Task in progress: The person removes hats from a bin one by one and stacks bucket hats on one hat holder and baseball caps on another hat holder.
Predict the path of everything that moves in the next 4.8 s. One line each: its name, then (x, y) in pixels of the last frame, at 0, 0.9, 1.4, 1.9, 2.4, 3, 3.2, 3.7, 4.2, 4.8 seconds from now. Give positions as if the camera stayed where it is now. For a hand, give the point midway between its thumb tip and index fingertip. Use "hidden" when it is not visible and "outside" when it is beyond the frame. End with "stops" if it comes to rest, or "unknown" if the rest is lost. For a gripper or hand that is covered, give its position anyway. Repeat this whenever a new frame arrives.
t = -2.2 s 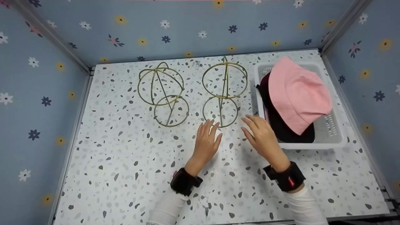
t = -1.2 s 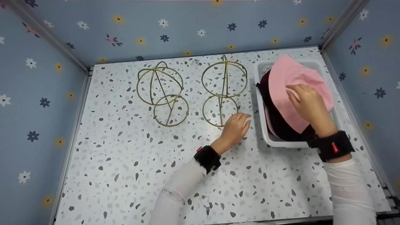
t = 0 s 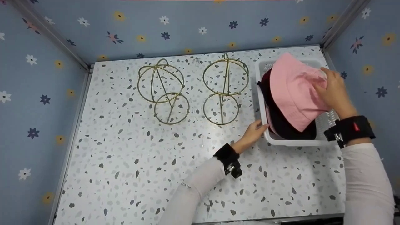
pink bucket hat: (298, 91) (298, 91) (297, 90) (297, 84) (296, 83) (295, 83) (293, 83) (287, 90) (281, 97) (265, 102)
left hand: (264, 121) (263, 120) (263, 120) (263, 120) (259, 118) (254, 103) (255, 102) (254, 103) (249, 107) (234, 110)
right hand: (313, 73) (316, 80) (315, 73) (314, 65) (314, 60) (318, 65) (319, 68) (317, 82) (310, 87) (297, 86)

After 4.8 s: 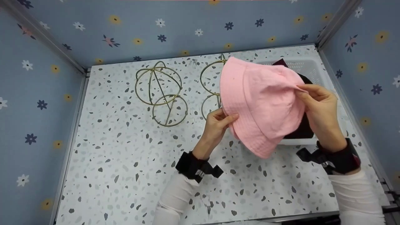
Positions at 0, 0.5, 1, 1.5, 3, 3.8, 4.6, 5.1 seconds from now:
pink bucket hat: (262, 103) (250, 111) (231, 107) (218, 108) (211, 126) (186, 104) (164, 75) (150, 51)
left hand: (232, 110) (228, 115) (220, 118) (212, 117) (202, 130) (175, 130) (153, 106) (139, 81)
right hand: (293, 86) (283, 92) (259, 111) (224, 124) (223, 127) (227, 112) (222, 84) (212, 60)

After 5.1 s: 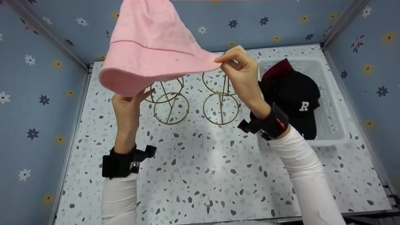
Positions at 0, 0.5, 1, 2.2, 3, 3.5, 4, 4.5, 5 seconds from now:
pink bucket hat: (152, 49) (159, 59) (151, 57) (153, 74) (158, 84) (161, 89) (163, 92) stops
left hand: (141, 79) (128, 69) (122, 68) (126, 79) (130, 90) (131, 94) (135, 99) (139, 102) (139, 108)
right hand: (215, 59) (200, 44) (186, 48) (179, 72) (185, 81) (188, 86) (189, 90) (190, 92) (188, 98)

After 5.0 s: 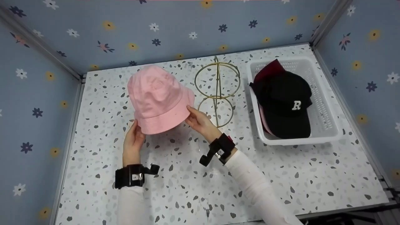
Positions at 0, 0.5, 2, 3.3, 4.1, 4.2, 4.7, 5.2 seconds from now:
left hand: (134, 116) (138, 117) (137, 113) (130, 119) (175, 115) (180, 114) (210, 113) (230, 112)
right hand: (182, 103) (182, 106) (181, 104) (190, 112) (215, 101) (218, 99) (237, 88) (260, 75)

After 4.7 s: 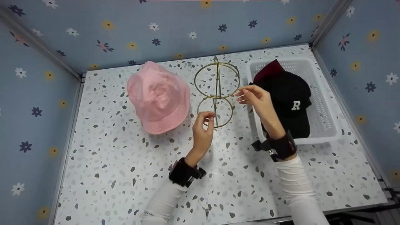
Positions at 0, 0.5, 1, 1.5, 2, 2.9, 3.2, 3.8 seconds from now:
left hand: (209, 112) (229, 112) (241, 112) (250, 116) (253, 120) stops
right hand: (237, 88) (260, 75) (281, 67) (287, 64) (289, 69) (286, 75) (287, 75) (289, 77)

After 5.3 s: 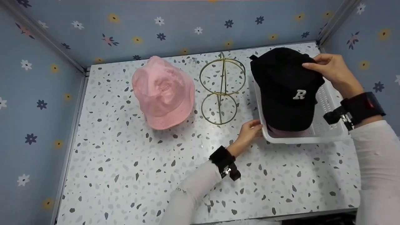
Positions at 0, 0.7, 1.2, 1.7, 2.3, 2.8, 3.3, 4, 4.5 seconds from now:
black baseball cap with white R: (287, 87) (284, 86) (281, 87) (280, 85) (274, 80) (261, 68) (245, 63) (233, 64) (234, 63)
left hand: (257, 120) (253, 110) (254, 113) (250, 112) (245, 110) (235, 103) (224, 100) (213, 99) (205, 86)
right hand: (301, 63) (304, 62) (301, 64) (302, 62) (305, 54) (301, 61) (275, 79) (257, 89) (258, 89)

